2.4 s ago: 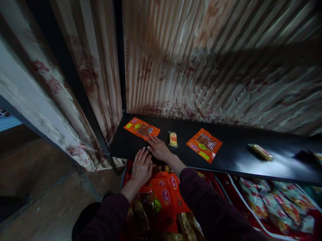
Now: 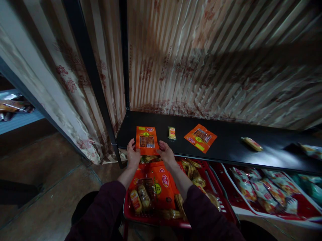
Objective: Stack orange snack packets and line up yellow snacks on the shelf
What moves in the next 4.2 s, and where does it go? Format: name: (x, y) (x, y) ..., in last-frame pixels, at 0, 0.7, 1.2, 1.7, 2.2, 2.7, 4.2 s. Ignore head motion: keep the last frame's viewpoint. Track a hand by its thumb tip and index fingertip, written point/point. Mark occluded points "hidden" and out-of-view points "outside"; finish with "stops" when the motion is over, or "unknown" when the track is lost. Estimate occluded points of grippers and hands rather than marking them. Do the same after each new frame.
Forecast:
orange snack packet: (147, 141) (149, 138) (149, 145) (149, 143) (150, 140) (151, 138) (146, 130)
left hand: (138, 149)/(134, 139) (141, 141)/(137, 134) (143, 136)/(141, 136) (142, 132)/(142, 133) (140, 135)/(139, 130) (143, 136)/(143, 132) (143, 130)/(145, 129)
right hand: (157, 150)/(158, 141) (158, 150)/(160, 136) (159, 154)/(160, 143) (157, 137)/(156, 137) (159, 135)/(159, 134) (160, 134)/(160, 133) (148, 130)/(146, 129)

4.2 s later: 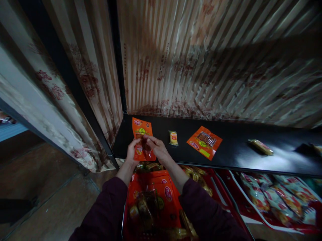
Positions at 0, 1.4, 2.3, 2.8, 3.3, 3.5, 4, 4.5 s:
orange snack packet: (143, 139) (143, 134) (136, 115) (135, 117) (135, 117) (135, 117) (134, 115) (136, 118)
left hand: (141, 139)/(143, 137) (137, 137)/(138, 139) (128, 119)/(129, 119) (127, 121)/(128, 118) (129, 121)/(129, 118) (130, 121)/(130, 118) (131, 122)/(131, 119) (134, 126)/(134, 123)
right hand: (146, 139)/(144, 137) (151, 136)/(151, 135) (144, 118)/(145, 117) (141, 118)/(143, 117) (139, 120)/(140, 118) (138, 121)/(139, 118) (137, 122)/(136, 117) (146, 129)/(144, 125)

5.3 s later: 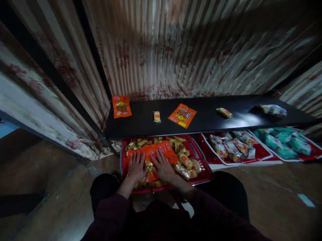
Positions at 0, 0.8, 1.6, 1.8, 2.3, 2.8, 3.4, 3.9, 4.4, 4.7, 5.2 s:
orange snack packet: (142, 166) (147, 166) (145, 150) (145, 145) (145, 144) (147, 136) (146, 132) (146, 129) (138, 125) (135, 129) (138, 130)
left hand: (148, 166)/(145, 153) (143, 157)/(143, 157) (138, 145)/(140, 147) (137, 142)/(139, 142) (136, 139)/(137, 139) (137, 135)/(139, 132) (135, 130)/(137, 129) (140, 132)/(136, 122) unknown
right hand: (153, 165)/(151, 154) (158, 156)/(156, 153) (155, 136)/(157, 132) (157, 139)/(157, 137) (153, 142)/(151, 143) (155, 134)/(153, 135) (153, 135)/(152, 134) (152, 132)/(150, 131) (143, 131)/(139, 125) (135, 139)/(133, 131) (145, 134)/(143, 127)

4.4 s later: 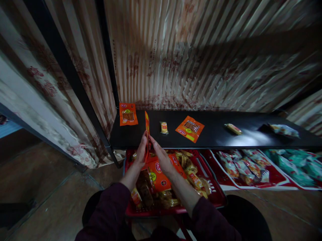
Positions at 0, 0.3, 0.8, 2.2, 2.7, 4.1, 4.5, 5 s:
orange snack packet: (147, 136) (143, 140) (145, 141) (142, 138) (148, 133) (137, 125) (134, 119) (129, 115)
right hand: (154, 143)/(149, 136) (143, 151)/(141, 141) (153, 146)/(151, 138) (135, 152)/(145, 135) (147, 141)/(145, 134) (140, 129)/(140, 130) (137, 123)/(137, 124) (134, 118)/(134, 119)

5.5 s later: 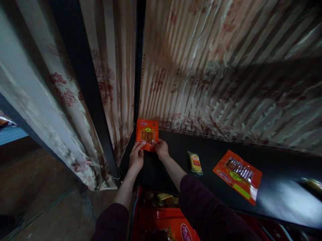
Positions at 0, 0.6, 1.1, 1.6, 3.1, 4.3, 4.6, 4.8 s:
left hand: (142, 151)/(145, 144) (140, 151)/(144, 144) (139, 151)/(143, 144) (139, 151)/(143, 144) (139, 152)/(143, 147) (161, 201)/(164, 198) unknown

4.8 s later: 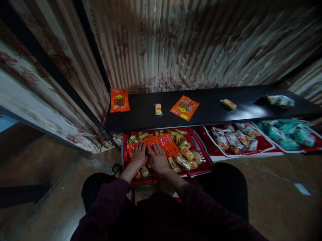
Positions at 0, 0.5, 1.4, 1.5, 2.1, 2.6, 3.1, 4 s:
orange snack packet: (145, 154) (145, 154) (150, 147) (149, 145) (148, 142) (146, 137) (147, 135) (148, 129)
left hand: (145, 157)/(145, 145) (143, 152)/(141, 147) (143, 143)/(145, 140) (142, 142)/(145, 140) (141, 137)/(144, 136) (137, 133)/(139, 133) (138, 133)/(138, 128) (143, 136)/(139, 127)
right hand: (152, 158)/(148, 147) (154, 160)/(151, 150) (159, 150)/(165, 139) (159, 147)/(168, 138) (154, 147)/(153, 148) (151, 141)/(152, 143) (152, 137)/(153, 138) (152, 127)/(152, 126)

